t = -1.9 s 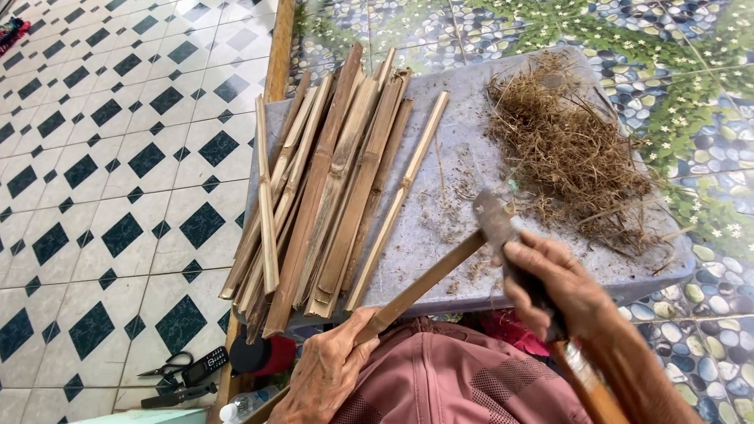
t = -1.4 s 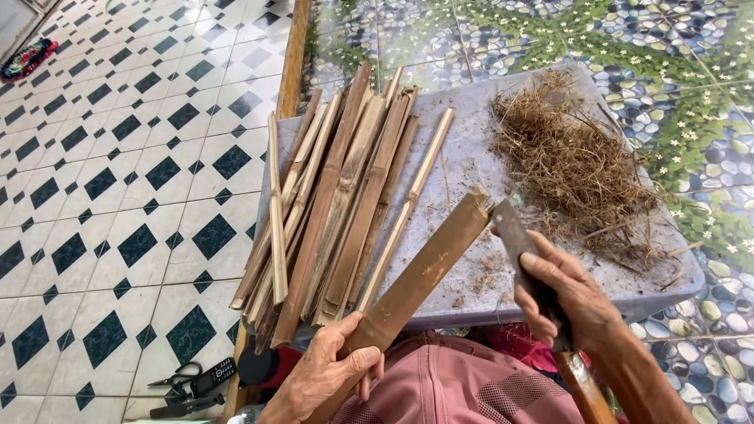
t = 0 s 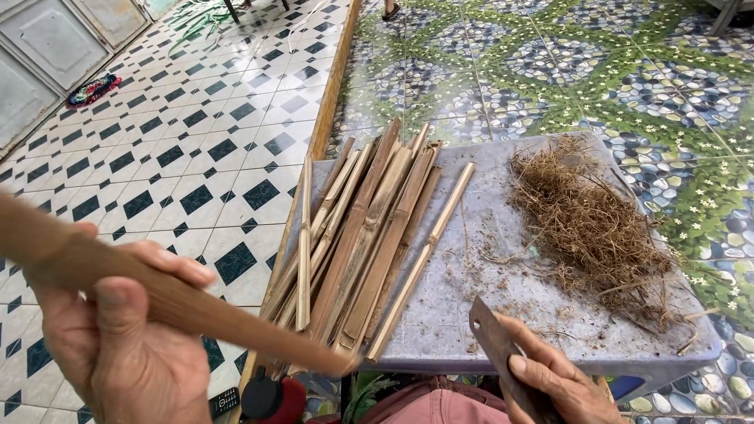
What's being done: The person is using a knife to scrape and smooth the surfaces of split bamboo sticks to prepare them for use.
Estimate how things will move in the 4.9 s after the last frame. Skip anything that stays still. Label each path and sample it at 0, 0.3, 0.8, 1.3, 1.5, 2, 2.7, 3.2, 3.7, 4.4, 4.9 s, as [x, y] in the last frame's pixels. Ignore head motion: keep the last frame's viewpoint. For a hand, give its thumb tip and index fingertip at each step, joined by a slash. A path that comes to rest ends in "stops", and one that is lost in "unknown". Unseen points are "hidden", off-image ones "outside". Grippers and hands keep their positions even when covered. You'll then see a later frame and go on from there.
wide split bamboo strip: [82, 261] [261, 297] [383, 313] [411, 332] [419, 331] [428, 328] [430, 353] [427, 353] [426, 356] [426, 356] [413, 347]
knife with wooden handle: [524, 383] [500, 392] [505, 377] [515, 363] [514, 362] [518, 365] [515, 376] [512, 374] [509, 374] [504, 379] [515, 382]
left hand: [117, 280]/[90, 227] [328, 303]/[344, 267] [364, 310]/[379, 281] [400, 338]/[452, 343] [400, 336]/[445, 349] [426, 360]/[419, 297] [432, 384]/[427, 343] [433, 383]/[427, 343] [432, 383]/[429, 347] [433, 382]/[431, 352] [421, 366]/[422, 336]
right hand: [515, 361]/[500, 319] [498, 370]/[483, 339] [496, 357]/[478, 311] [500, 341]/[482, 318] [497, 339]/[488, 323] [498, 335]/[484, 319] [495, 349]/[470, 319] [491, 345]/[469, 320] [491, 347]/[470, 324] [485, 349]/[461, 315] [498, 347]/[486, 331]

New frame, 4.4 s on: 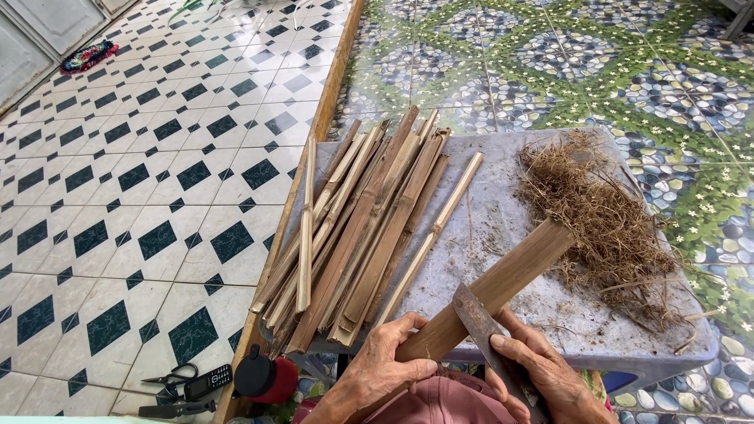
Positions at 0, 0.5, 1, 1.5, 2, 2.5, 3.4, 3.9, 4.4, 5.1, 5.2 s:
wide split bamboo strip: [429, 342] [415, 332] [419, 335] [414, 350] [418, 348] [413, 350] [411, 347] [410, 345] [402, 349] [384, 346] [398, 342]
knife with wooden handle: [507, 367] [517, 371] [496, 381] [476, 390] [497, 377] [525, 362] [519, 374] [562, 345] [572, 334] [598, 323] [555, 341]
left hand: [435, 367]/[434, 338] [424, 351]/[424, 322] [418, 365]/[422, 331] [428, 368]/[443, 340] [419, 370]/[433, 327] [406, 368]/[421, 335] [397, 370]/[413, 331] [388, 374]/[404, 335] [379, 376]/[398, 341] [378, 374]/[387, 345] [395, 367]/[405, 339]
right hand: [490, 337]/[466, 303] [503, 336]/[490, 320] [476, 348]/[467, 297] [457, 355]/[434, 354] [483, 345]/[465, 347] [502, 324]/[488, 325] [496, 334]/[483, 349] [545, 305]/[526, 305] [552, 296]/[553, 311] [594, 283]/[578, 281] [540, 303]/[528, 310]

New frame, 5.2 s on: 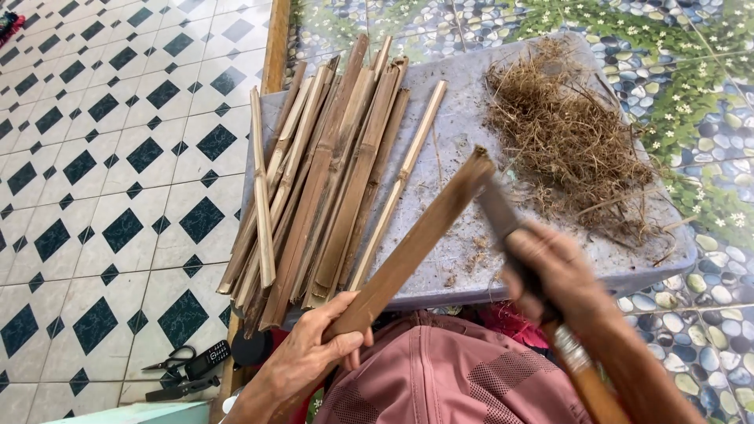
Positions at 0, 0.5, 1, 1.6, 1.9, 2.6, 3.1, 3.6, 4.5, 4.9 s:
wide split bamboo strip: [368, 304] [381, 302] [383, 298] [380, 302] [379, 302] [371, 311] [375, 309] [379, 292] [378, 306] [380, 306]
knife with wooden handle: [530, 277] [459, 338] [484, 311] [519, 284] [531, 272] [530, 272] [509, 291] [472, 322] [488, 314] [484, 315]
left hand: [365, 332]/[375, 300] [368, 302]/[394, 295] [384, 320]/[385, 312] [380, 321]/[387, 306] [377, 325]/[384, 311] [373, 329]/[378, 322] [369, 331]/[375, 320] [365, 319]/[380, 265] [364, 330]/[376, 274] [369, 332]/[380, 273]
right hand: [512, 240]/[501, 249] [439, 313]/[422, 322] [462, 284]/[459, 302] [493, 249]/[487, 268] [516, 239]/[496, 236] [507, 231]/[499, 243] [487, 257]/[471, 267] [447, 294]/[447, 310] [468, 276]/[464, 295] [461, 289]/[450, 303]

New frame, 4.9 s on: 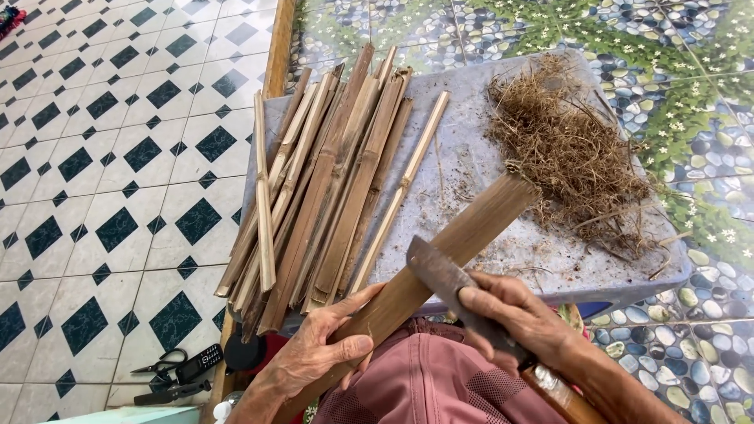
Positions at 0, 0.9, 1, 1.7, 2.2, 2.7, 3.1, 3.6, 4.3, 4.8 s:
wide split bamboo strip: [384, 312] [368, 319] [368, 320] [379, 309] [412, 277] [432, 261] [423, 270] [435, 261] [419, 274] [435, 264]
knife with wooden handle: [488, 325] [537, 286] [537, 283] [538, 273] [534, 273] [465, 353] [497, 314] [473, 342] [493, 321] [472, 342]
left hand: [374, 338]/[384, 279] [362, 345]/[368, 286] [363, 345]/[368, 285] [378, 332]/[383, 271] [383, 334]/[400, 300] [387, 332]/[401, 299] [385, 333]/[399, 301] [388, 337]/[396, 317] [382, 336]/[395, 311] [390, 329]/[401, 302]
right hand: [466, 298]/[453, 311] [520, 253]/[510, 264] [521, 249]/[515, 255] [522, 238]/[517, 232] [519, 231]/[510, 244] [437, 325]/[427, 332] [474, 285]/[463, 290] [448, 317]/[441, 327] [468, 291]/[462, 303] [451, 315]/[444, 331]

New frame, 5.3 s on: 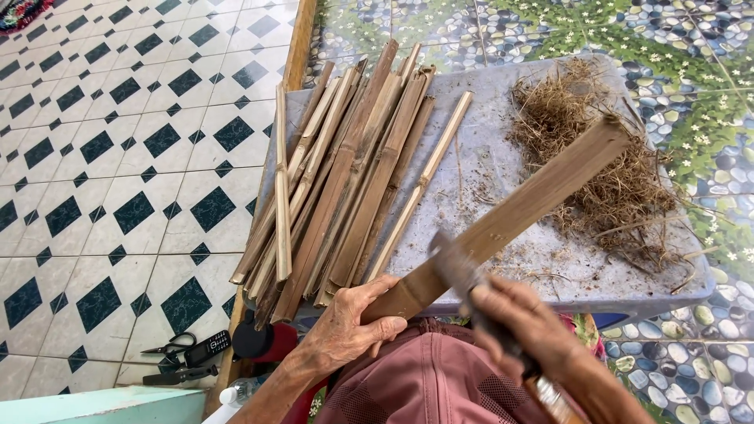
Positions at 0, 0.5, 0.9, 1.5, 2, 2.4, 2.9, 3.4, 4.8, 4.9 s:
wide split bamboo strip: [434, 278] [464, 254] [465, 256] [463, 258] [432, 278] [432, 281] [421, 249] [453, 270] [430, 280] [427, 285]
knife with wooden handle: [497, 327] [491, 332] [490, 335] [488, 335] [524, 304] [499, 321] [585, 274] [544, 303] [523, 315] [520, 317]
left hand: [405, 322]/[416, 297] [415, 315]/[421, 278] [413, 321]/[421, 290] [414, 319]/[422, 285] [406, 321]/[414, 291] [405, 320]/[411, 287] [402, 297]/[408, 280] [428, 314]/[433, 290] [407, 332]/[404, 285] [406, 333]/[405, 288]
right hand: [475, 298]/[465, 314] [466, 299]/[455, 314] [476, 300]/[471, 314] [466, 304]/[456, 317] [503, 269]/[493, 278] [477, 291]/[463, 302] [577, 235]/[568, 248] [529, 271]/[506, 227] [498, 281]/[498, 290] [496, 284]/[491, 300]

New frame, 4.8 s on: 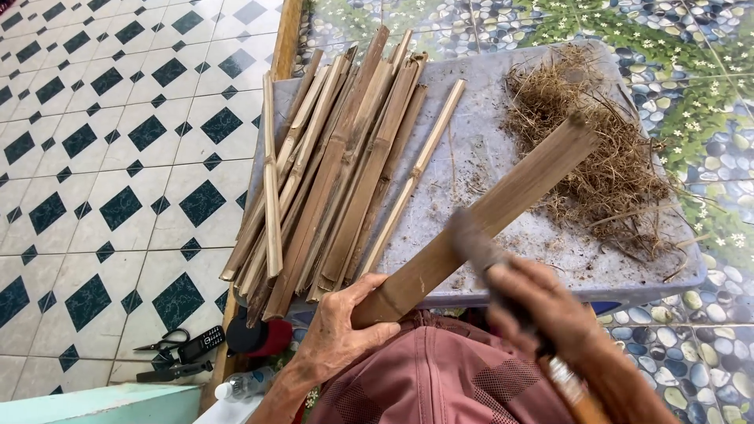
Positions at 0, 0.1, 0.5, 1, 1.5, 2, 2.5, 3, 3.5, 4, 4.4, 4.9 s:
wide split bamboo strip: [422, 274] [419, 280] [409, 284] [423, 256] [420, 267] [420, 266] [404, 240] [390, 273] [388, 292] [393, 302] [394, 306] [392, 315]
knife with wooden handle: [516, 309] [513, 310] [574, 264] [541, 292] [543, 304] [486, 284] [550, 230] [456, 270] [512, 193] [500, 196] [511, 179] [523, 245]
left hand: [399, 328]/[396, 280] [398, 329]/[396, 283] [396, 331]/[395, 286] [418, 294]/[428, 251] [431, 265]/[428, 256] [425, 291]/[433, 244] [404, 261]/[416, 232] [380, 325]/[393, 316] [367, 355]/[380, 304] [373, 359]/[387, 308] [380, 357]/[391, 305] [377, 364]/[392, 315]
right hand: [490, 275]/[491, 283] [489, 278]/[484, 293] [565, 229]/[552, 238] [541, 248]/[514, 239] [574, 285]/[512, 339] [500, 297]/[490, 270] [550, 239]/[558, 221] [463, 303]/[449, 253] [527, 213]/[515, 177] [522, 219]/[505, 184] [530, 203]/[521, 163] [534, 264]/[515, 227]

